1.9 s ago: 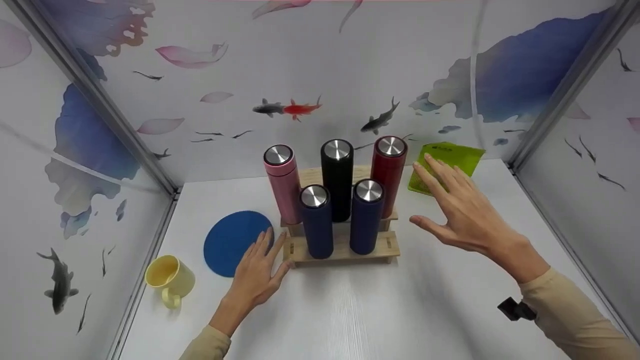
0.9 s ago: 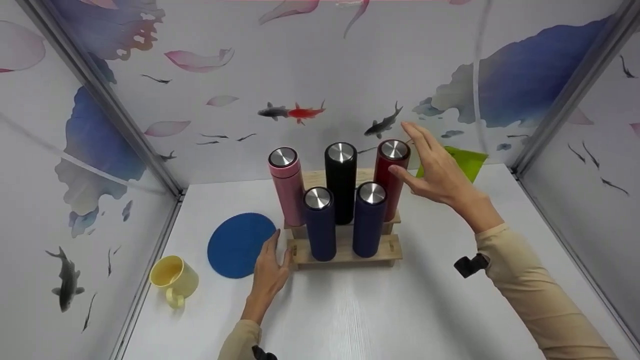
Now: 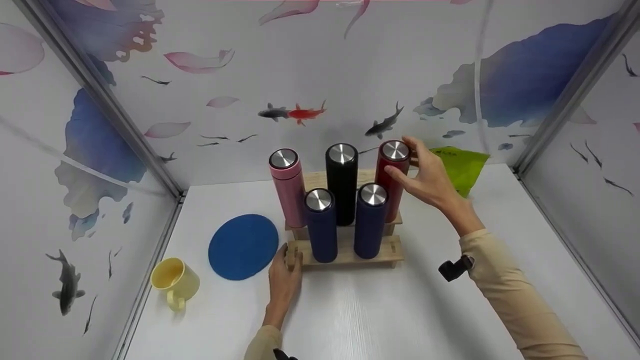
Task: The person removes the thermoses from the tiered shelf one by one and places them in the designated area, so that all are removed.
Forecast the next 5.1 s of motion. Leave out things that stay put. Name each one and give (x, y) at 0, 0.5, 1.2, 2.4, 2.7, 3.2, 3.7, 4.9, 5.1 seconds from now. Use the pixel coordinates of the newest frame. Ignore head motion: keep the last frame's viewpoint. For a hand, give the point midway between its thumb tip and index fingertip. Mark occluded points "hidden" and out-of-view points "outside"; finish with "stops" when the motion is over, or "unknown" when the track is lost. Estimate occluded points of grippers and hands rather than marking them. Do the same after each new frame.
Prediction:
red thermos: (391, 179) (391, 181) (405, 183) (458, 180) (472, 182) (492, 184) (503, 191) (504, 203) (504, 203)
right hand: (398, 155) (398, 157) (415, 153) (474, 150) (489, 151) (512, 154) (523, 163) (525, 177) (526, 177)

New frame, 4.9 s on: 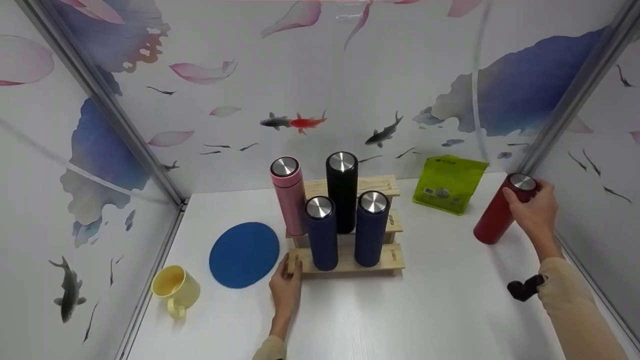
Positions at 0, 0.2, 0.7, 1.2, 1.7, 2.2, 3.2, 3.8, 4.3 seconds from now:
right hand: (524, 185) (525, 185) (531, 169) (510, 163) (482, 159) (449, 154) (386, 149) (358, 154) (346, 165)

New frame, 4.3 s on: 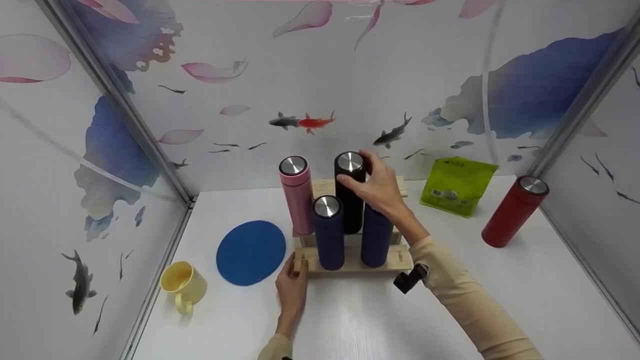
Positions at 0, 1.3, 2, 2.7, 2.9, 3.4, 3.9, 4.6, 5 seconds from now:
black thermos: (350, 192) (377, 183) (404, 185) (431, 183) (440, 184) (458, 189) (474, 196) (481, 207) (479, 212)
right hand: (354, 165) (386, 160) (412, 156) (442, 152) (451, 153) (470, 156) (486, 165) (497, 180) (498, 185)

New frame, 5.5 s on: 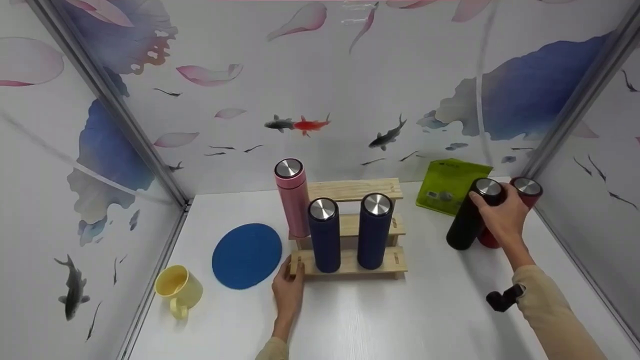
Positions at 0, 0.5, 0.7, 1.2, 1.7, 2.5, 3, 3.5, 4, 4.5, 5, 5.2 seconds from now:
pink thermos: (293, 198) (293, 198) (293, 198) (293, 198) (293, 198) (293, 198) (293, 198) (293, 198) (295, 200) (296, 200) (304, 187) (309, 181)
right hand: (488, 190) (490, 190) (490, 187) (480, 173) (442, 155) (381, 130) (340, 131) (306, 150) (293, 170) (293, 174) (303, 160) (309, 154)

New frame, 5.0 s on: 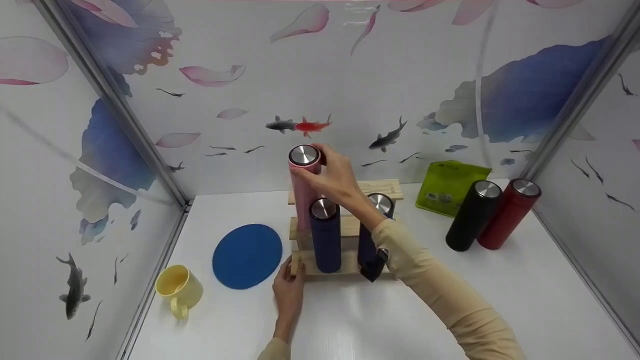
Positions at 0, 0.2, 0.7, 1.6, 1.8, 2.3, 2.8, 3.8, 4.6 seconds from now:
pink thermos: (305, 188) (311, 181) (330, 162) (390, 151) (402, 153) (430, 161) (440, 177) (438, 210) (438, 215)
right hand: (305, 160) (311, 154) (333, 133) (398, 120) (411, 120) (440, 127) (451, 146) (448, 185) (447, 193)

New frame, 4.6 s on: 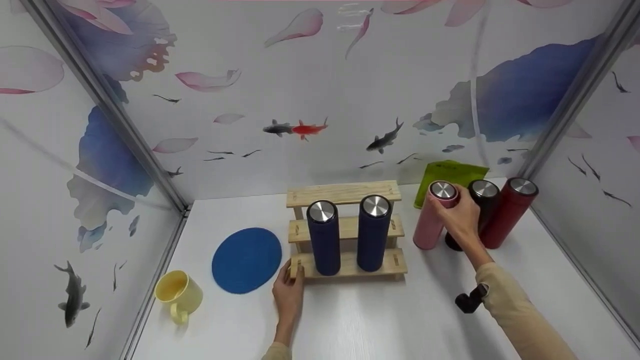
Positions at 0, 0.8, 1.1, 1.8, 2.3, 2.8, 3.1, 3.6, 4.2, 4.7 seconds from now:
navy blue thermos: (373, 234) (373, 234) (373, 234) (373, 234) (373, 234) (374, 234) (382, 234) (399, 235) (431, 235) (458, 239)
right hand: (444, 193) (444, 181) (431, 183) (391, 198) (375, 209) (377, 211) (387, 209) (407, 209) (440, 209) (471, 213)

